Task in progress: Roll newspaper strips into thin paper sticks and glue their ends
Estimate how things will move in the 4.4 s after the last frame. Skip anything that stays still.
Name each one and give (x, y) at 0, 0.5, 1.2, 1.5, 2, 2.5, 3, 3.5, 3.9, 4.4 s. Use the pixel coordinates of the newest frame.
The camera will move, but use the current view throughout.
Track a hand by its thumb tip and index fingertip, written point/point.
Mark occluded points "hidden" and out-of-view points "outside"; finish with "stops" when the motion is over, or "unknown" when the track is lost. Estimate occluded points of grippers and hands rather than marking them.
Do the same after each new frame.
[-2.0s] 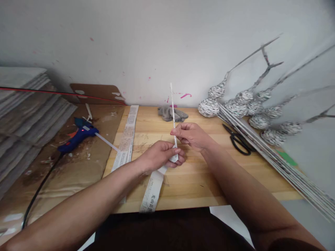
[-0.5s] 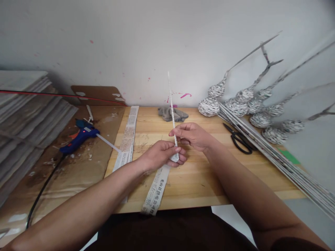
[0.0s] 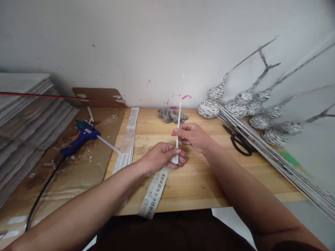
newspaper strip rolled into a thin stick: (177, 144) (177, 145) (177, 145) (178, 145) (178, 146) (175, 143) (166, 137) stops
left hand: (184, 150)/(186, 156) (185, 152)/(187, 159) (185, 152)/(186, 160) (186, 154)/(187, 161) (186, 154)/(188, 160) (182, 148)/(177, 150) (168, 130)/(167, 131) (168, 130)/(167, 131) (168, 129)/(165, 133) (167, 130)/(165, 126)
right hand: (173, 129)/(174, 135) (174, 129)/(178, 133) (175, 127)/(170, 132) (175, 128)/(175, 132) (176, 131)/(171, 137) (173, 126)/(171, 132) (166, 135)/(167, 133) (166, 132)/(167, 133) (165, 134)/(166, 131) (165, 134)/(163, 129)

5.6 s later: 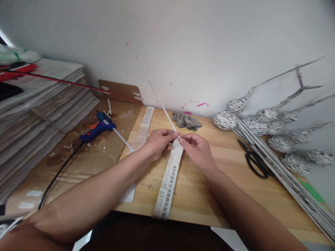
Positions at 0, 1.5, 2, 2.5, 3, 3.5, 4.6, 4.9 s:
newspaper strip rolled into a thin stick: (177, 144) (176, 144) (174, 143) (173, 143) (176, 142) (175, 139) (179, 137) (183, 138)
left hand: (182, 133)/(178, 136) (179, 135)/(179, 137) (176, 134)/(178, 135) (179, 130)/(176, 136) (180, 129)/(175, 133) (180, 127)/(175, 131) (183, 140)/(179, 142) (181, 144)/(180, 145)
right hand: (179, 139)/(180, 141) (181, 141)/(178, 134) (180, 145)/(174, 136) (180, 143)/(174, 135) (177, 138)/(180, 141) (180, 140)/(177, 140) (182, 143)/(185, 144) (183, 144)/(185, 146)

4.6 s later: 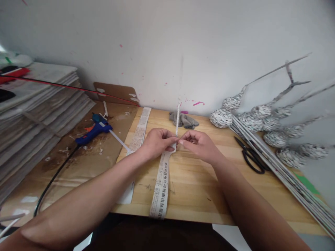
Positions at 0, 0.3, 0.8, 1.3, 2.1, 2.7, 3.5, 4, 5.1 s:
newspaper strip rolled into a thin stick: (176, 136) (180, 137) (182, 139) (180, 139) (183, 139) (184, 140) (183, 141) (179, 145) (173, 140)
left hand: (180, 139)/(176, 141) (178, 143)/(177, 144) (177, 145)/(178, 147) (176, 145)/(176, 147) (184, 147)/(182, 150) (186, 152)/(186, 148) (187, 152)/(182, 134) (186, 147)/(181, 140) (175, 138)/(173, 138)
right hand: (179, 142)/(181, 143) (180, 142)/(182, 144) (182, 145)/(182, 145) (182, 141)/(182, 144) (180, 142)/(181, 142) (183, 143)/(182, 145) (181, 145)/(185, 148) (179, 141)/(181, 141) (176, 145)/(179, 152)

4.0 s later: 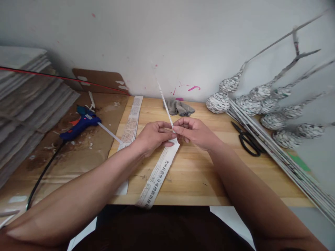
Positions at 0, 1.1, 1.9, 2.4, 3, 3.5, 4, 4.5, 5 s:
newspaper strip rolled into a thin stick: (174, 134) (167, 129) (176, 129) (177, 129) (179, 129) (179, 129) (177, 130) (178, 130) (180, 129)
left hand: (181, 135)/(176, 128) (170, 127)/(167, 127) (183, 140)/(183, 139) (185, 144)/(187, 144) (187, 146)/(189, 145) (187, 149)/(191, 147) stops
right hand: (173, 130)/(175, 129) (171, 134)/(174, 141) (176, 133)/(173, 139) (174, 132)/(173, 137) (175, 132)/(182, 136) (177, 131)/(180, 137) (176, 132)/(175, 138) (175, 130)/(175, 135) (176, 132)/(177, 137)

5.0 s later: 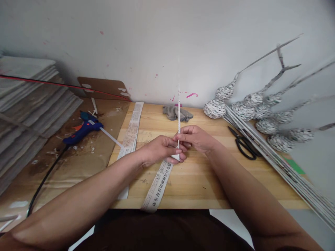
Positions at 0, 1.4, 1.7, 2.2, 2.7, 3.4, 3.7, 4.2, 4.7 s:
newspaper strip rolled into a thin stick: (179, 133) (176, 132) (177, 134) (179, 136) (182, 135) (182, 134) (183, 133) (187, 131) (184, 128)
left hand: (185, 152)/(188, 152) (184, 147)/(186, 146) (186, 151)/(188, 151) (187, 156)/(188, 159) (187, 156)/(188, 160) (188, 158)/(189, 162) (189, 158)/(188, 161) (189, 160)/(187, 162) (189, 160)/(186, 162)
right hand: (175, 137)/(177, 141) (181, 119)/(179, 125) (178, 138)/(171, 140) (176, 142)/(181, 147) (178, 141)/(184, 143) (179, 141)/(183, 144) (179, 141)/(179, 145) (182, 136)/(187, 140) (181, 138)/(179, 141)

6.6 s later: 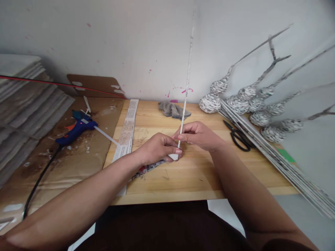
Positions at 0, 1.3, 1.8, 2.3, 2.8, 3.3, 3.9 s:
newspaper strip rolled into a thin stick: (184, 115) (185, 109) (184, 104) (186, 101) (186, 96) (196, 91) (209, 86)
right hand: (177, 139)/(177, 140) (178, 137)/(177, 138) (176, 137)/(183, 138) (178, 140)/(176, 141) (178, 142)/(184, 139) (179, 143)/(180, 139) (177, 141)/(183, 139)

